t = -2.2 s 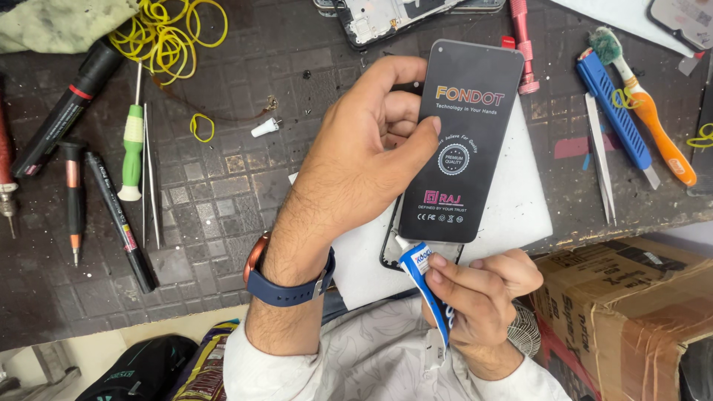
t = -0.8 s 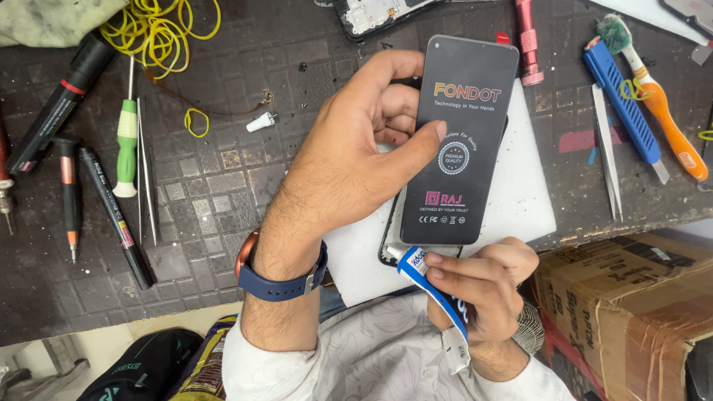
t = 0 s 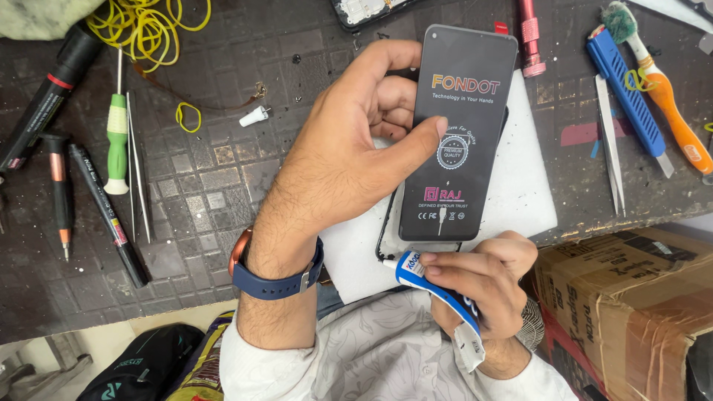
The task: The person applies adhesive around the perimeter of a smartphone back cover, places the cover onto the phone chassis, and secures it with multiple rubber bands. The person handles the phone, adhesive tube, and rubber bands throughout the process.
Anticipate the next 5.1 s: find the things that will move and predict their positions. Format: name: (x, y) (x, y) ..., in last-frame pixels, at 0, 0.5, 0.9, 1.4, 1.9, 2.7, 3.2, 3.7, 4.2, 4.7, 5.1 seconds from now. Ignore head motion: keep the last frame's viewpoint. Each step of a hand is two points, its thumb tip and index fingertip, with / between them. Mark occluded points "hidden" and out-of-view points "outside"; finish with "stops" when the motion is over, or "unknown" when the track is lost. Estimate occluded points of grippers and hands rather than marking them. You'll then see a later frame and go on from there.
blue and white adhesive tube: (443, 296) (444, 293) (449, 292) (457, 291) (467, 294) (474, 295) (480, 295) (487, 294) (495, 294) (499, 292) (504, 292)
left hand: (443, 127)/(435, 66) (443, 125)/(435, 64) (443, 124)/(435, 66) (441, 122)/(434, 64) (442, 126)/(433, 64) (442, 126)/(435, 61) (440, 127)/(433, 60) (438, 123)/(429, 62) (435, 123)/(423, 61) (436, 117)/(427, 56) (434, 118)/(421, 54)
right hand: (417, 279)/(434, 270) (423, 267)/(433, 266) (429, 267)/(436, 265) (433, 263)/(442, 264) (445, 262)/(455, 265) (450, 263)/(461, 268) (458, 258)/(469, 268) (460, 258)/(475, 267) (473, 256)/(482, 266) stops

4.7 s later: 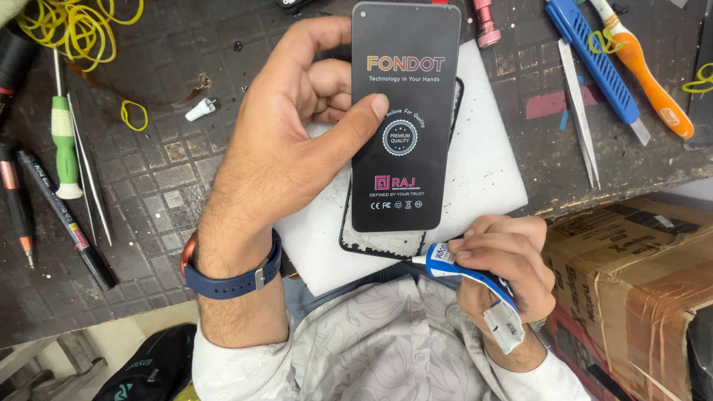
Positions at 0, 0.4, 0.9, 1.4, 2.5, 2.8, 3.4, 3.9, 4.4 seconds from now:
blue and white adhesive tube: (480, 278) (485, 278) (489, 276) (492, 272) (497, 265) (498, 261) (497, 258) (500, 254) (503, 252)
left hand: (386, 100)/(370, 34) (384, 100)/(364, 33) (383, 100)/(366, 33) (379, 105)/(363, 31) (380, 101)/(360, 22) (377, 104)/(357, 26) (379, 105)/(359, 27) (378, 102)/(363, 25) (375, 106)/(359, 31)
right hand: (453, 240)/(463, 251) (453, 242)/(465, 252) (469, 235)/(471, 251) (473, 229)/(473, 245) (474, 236)/(483, 240) (478, 228)/(483, 238) (477, 220)/(483, 232) (478, 222)/(486, 228) (479, 220)/(489, 223)

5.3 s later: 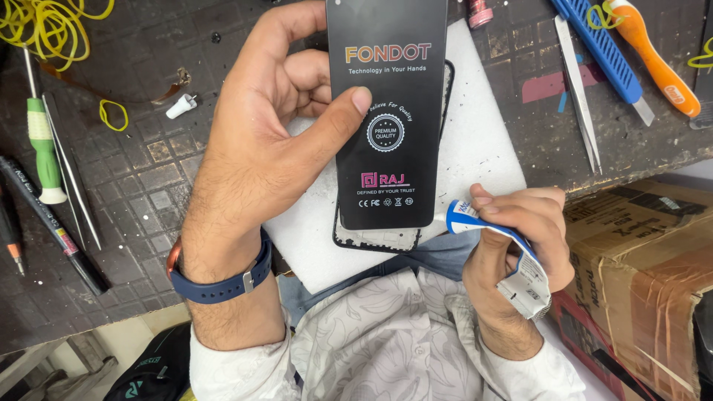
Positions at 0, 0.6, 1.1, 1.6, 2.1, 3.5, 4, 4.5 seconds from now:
black FONDOT phone panel: (387, 109) (386, 117) (377, 149) (383, 159) (383, 153) (384, 154) (379, 153) (398, 209)
black phone chassis: (393, 153) (393, 153) (393, 153) (393, 153) (393, 153) (396, 150) (396, 152) (412, 194)
blue and white adhesive tube: (504, 237) (614, 215) outside outside stops
left hand: (366, 94)/(347, 13) (365, 111)/(343, 21) (363, 142)/(346, 41) (372, 145)/(359, 39) (332, 79)/(314, 7) (359, 231)/(323, 200) (358, 228)/(305, 181) (363, 250)/(327, 227)
right hand: (478, 206)/(485, 212) (580, 184)/(603, 185) (662, 46)/outside (446, 85)/(475, 0) (443, 85)/(455, 29) (422, 92)/(476, 24) (405, 106)/(445, 26) (451, 183)/(521, 81)

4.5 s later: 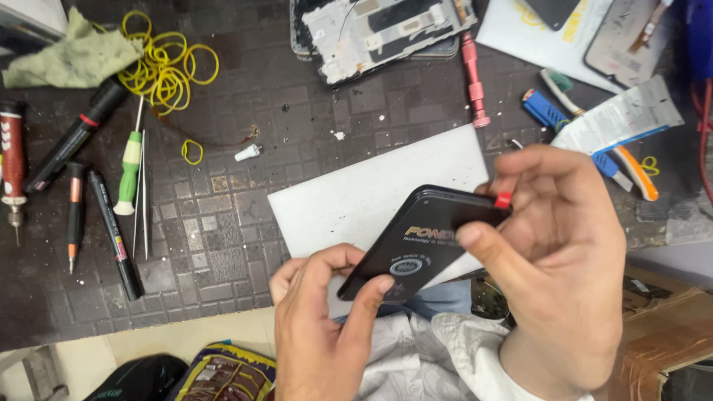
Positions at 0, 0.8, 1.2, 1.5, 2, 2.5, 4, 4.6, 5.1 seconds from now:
black FONDOT phone panel: (421, 245) (454, 317) (450, 314) (432, 336) (407, 302) (388, 325) (374, 373) (391, 351) (413, 355)
black phone chassis: (421, 247) (446, 322) (442, 326) (426, 327) (406, 295) (389, 316) (379, 364) (387, 342) (409, 346)
yellow rubber band: hidden hidden hidden hidden hidden hidden (170, 54) (436, 125) (417, 267)
yellow rubber band: hidden hidden hidden hidden hidden hidden (203, 93) (259, 119) (259, 119)
yellow rubber band: hidden hidden hidden hidden hidden hidden (191, 75) (380, 187) (380, 187)
left hand: (386, 281)/(360, 260) (405, 345)/(387, 326) (424, 339)/(416, 344) (483, 371)/(354, 316) (428, 295)/(444, 235) (396, 301)/(429, 250) (382, 358)/(427, 307) (396, 331)/(404, 237) (422, 332)/(437, 281)
right hand: (463, 225)/(506, 167) (510, 327)/(532, 285) (507, 334)/(544, 318) (477, 325)/(472, 297) (427, 334)/(422, 277) (543, 305)/(461, 309) (178, 31)/(196, 14) (445, 147)/(449, 149) (456, 273)/(413, 278)

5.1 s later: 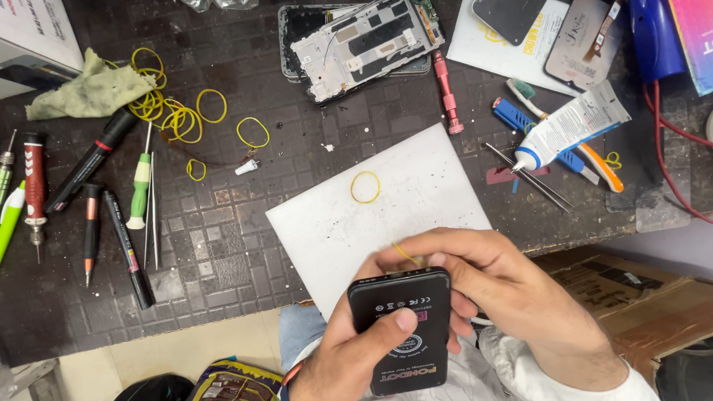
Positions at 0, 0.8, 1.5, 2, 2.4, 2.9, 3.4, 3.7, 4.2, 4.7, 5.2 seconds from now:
black FONDOT phone panel: (403, 332) (403, 345) (464, 322) (454, 328) (479, 382) (475, 305) (430, 332) (434, 342) (434, 342) (437, 346) (413, 330)
black phone chassis: (403, 332) (403, 345) (474, 323) (458, 328) (484, 383) (485, 305) (430, 332) (434, 342) (434, 342) (437, 346) (413, 330)
yellow rubber band: (405, 255) (479, 299) (454, 338) (435, 343) (477, 342) (463, 316) (441, 294) (443, 306) (446, 302) (451, 312) (376, 320)
left hand: (409, 308)/(425, 267) (422, 323)/(421, 305) (473, 351)/(466, 272) (446, 359)/(460, 297) outside/(505, 342) (480, 354)/(465, 259) (419, 325)/(461, 282) (409, 324)/(437, 252) (415, 290)/(441, 249) (430, 311)/(451, 265) (369, 357)/(399, 290)
right hand: (441, 259)/(402, 265) (459, 329)/(429, 279) (475, 396)/(469, 362) (463, 359)/(469, 346) (532, 224)/(528, 265) (476, 366)/(452, 332) (498, 310)/(491, 268) (496, 312)/(492, 273) (492, 306)/(492, 272) (490, 310)/(497, 283) (466, 341)/(462, 314)

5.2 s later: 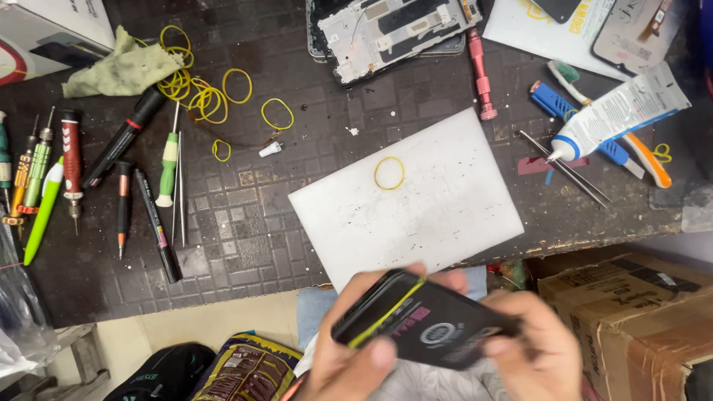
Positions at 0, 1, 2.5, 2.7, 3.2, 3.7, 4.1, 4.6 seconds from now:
black FONDOT phone panel: (427, 323) (407, 373) (365, 375) (365, 386) (408, 362) (461, 358) (447, 331) (450, 346)
black phone chassis: (427, 323) (407, 373) (365, 375) (365, 386) (408, 362) (466, 359) (453, 331) (452, 348)
yellow rubber band: (388, 313) hidden hidden hidden outside hidden hidden hidden
yellow rubber band: (277, 114) (264, 120) (479, 314) (475, 319) (486, 319) (463, 347) (445, 331) (435, 367)
left hand: (378, 352)/(414, 283) (313, 331)/(446, 299) (296, 338)/(379, 342) (305, 342)/(398, 340) (353, 337)/(424, 316) outside/(457, 294) (444, 377)/(444, 292) (444, 372)/(458, 295)
right hand: (483, 335)/(480, 307) (282, 138)/(281, 121) (578, 323)/(533, 291) (572, 296)/(561, 324) (540, 330)/(546, 320) (493, 381)/(473, 343) (456, 364)/(464, 352) (459, 373)/(471, 356)

